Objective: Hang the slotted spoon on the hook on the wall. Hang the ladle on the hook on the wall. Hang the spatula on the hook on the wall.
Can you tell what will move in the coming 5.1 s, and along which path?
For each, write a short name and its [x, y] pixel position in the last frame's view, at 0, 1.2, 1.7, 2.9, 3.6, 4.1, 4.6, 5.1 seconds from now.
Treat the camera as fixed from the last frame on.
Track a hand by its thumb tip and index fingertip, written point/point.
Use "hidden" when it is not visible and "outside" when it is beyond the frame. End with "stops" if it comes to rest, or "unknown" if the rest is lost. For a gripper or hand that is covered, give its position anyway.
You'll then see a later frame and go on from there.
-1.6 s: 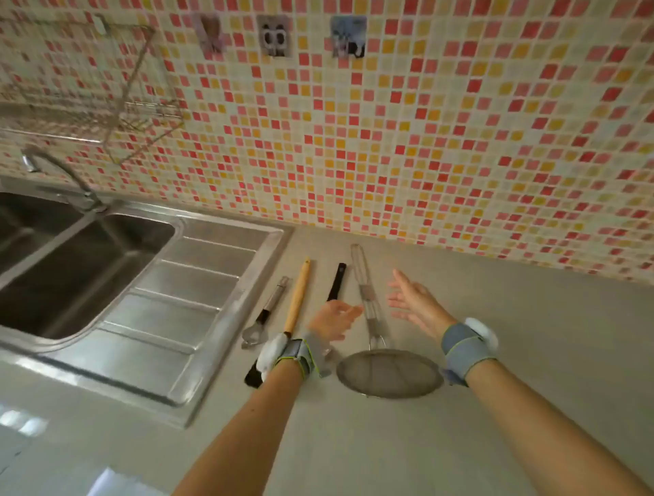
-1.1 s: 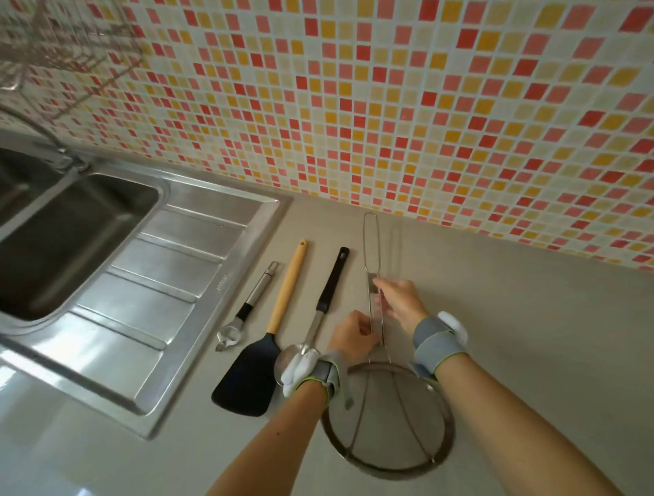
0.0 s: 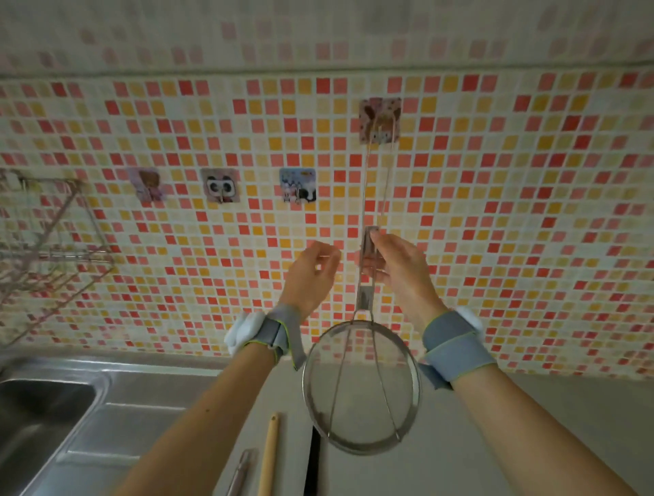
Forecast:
wire mesh skimmer: [362, 363] [369, 335] [360, 323] stops
steel ladle with black handle: [311, 483] [311, 483] outside [297, 389] [304, 282] [306, 267] stops
black spatula with wooden handle: [267, 476] [267, 476] [267, 476] [267, 476] [267, 476] [267, 476] [267, 476] outside
left hand: [337, 249]/[340, 251] [335, 289]/[336, 266] [229, 466]/[236, 444] [236, 365]/[236, 330] [269, 246]/[260, 212] [266, 248]/[261, 214] [238, 336]/[244, 308] outside
right hand: [370, 229]/[361, 242] [362, 275]/[369, 305] [298, 468]/[319, 464] [298, 365]/[295, 373] [300, 262]/[300, 270] [298, 252]/[312, 279] [268, 327]/[279, 351] outside

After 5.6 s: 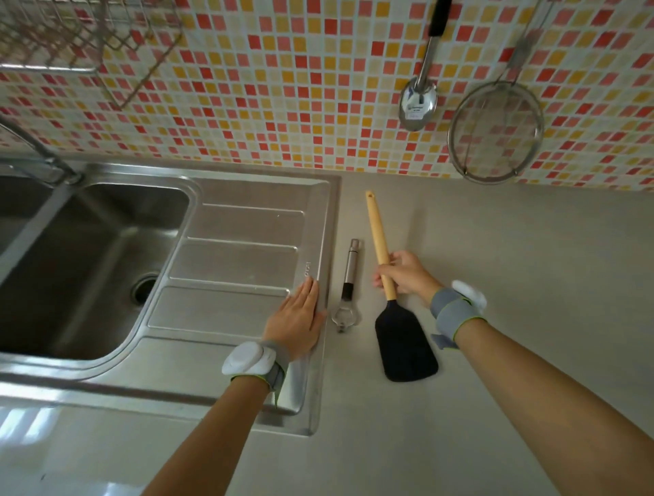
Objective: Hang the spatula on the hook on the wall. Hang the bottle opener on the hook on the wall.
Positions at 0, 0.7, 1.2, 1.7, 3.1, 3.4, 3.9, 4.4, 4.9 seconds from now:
black spatula with wooden handle: [389, 289] [369, 86] [357, 86] [354, 84] [348, 58] stops
steel bottle opener: [348, 285] [348, 285] hidden hidden [348, 293] [349, 287] [358, 276] [315, 104] outside
left hand: [323, 305]/[316, 276] [324, 14]/outside outside outside [320, 278]/[316, 262] [315, 316]/[307, 285] [316, 308]/[308, 281] [270, 54]/[254, 19] outside
right hand: [376, 270]/[381, 267] [364, 21]/[352, 49] [354, 12]/[341, 39] [348, 14]/[337, 37] [333, 276]/[339, 278] [339, 281]/[366, 272] [351, 273]/[355, 268] [308, 60]/[303, 79] outside

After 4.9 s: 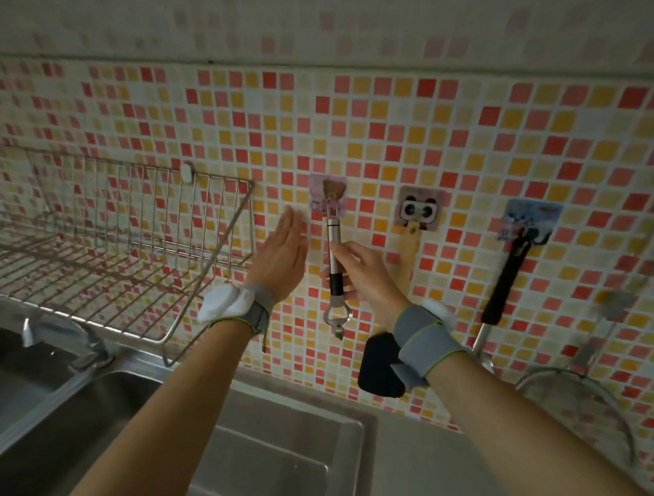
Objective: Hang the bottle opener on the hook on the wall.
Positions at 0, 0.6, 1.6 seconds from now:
steel bottle opener: [335, 274] [325, 267] [323, 266]
left hand: [304, 240]/[297, 208] [306, 244]/[297, 211] [302, 268]/[289, 253]
right hand: [330, 240]/[326, 257] [321, 238]/[319, 253] [314, 273]/[328, 314]

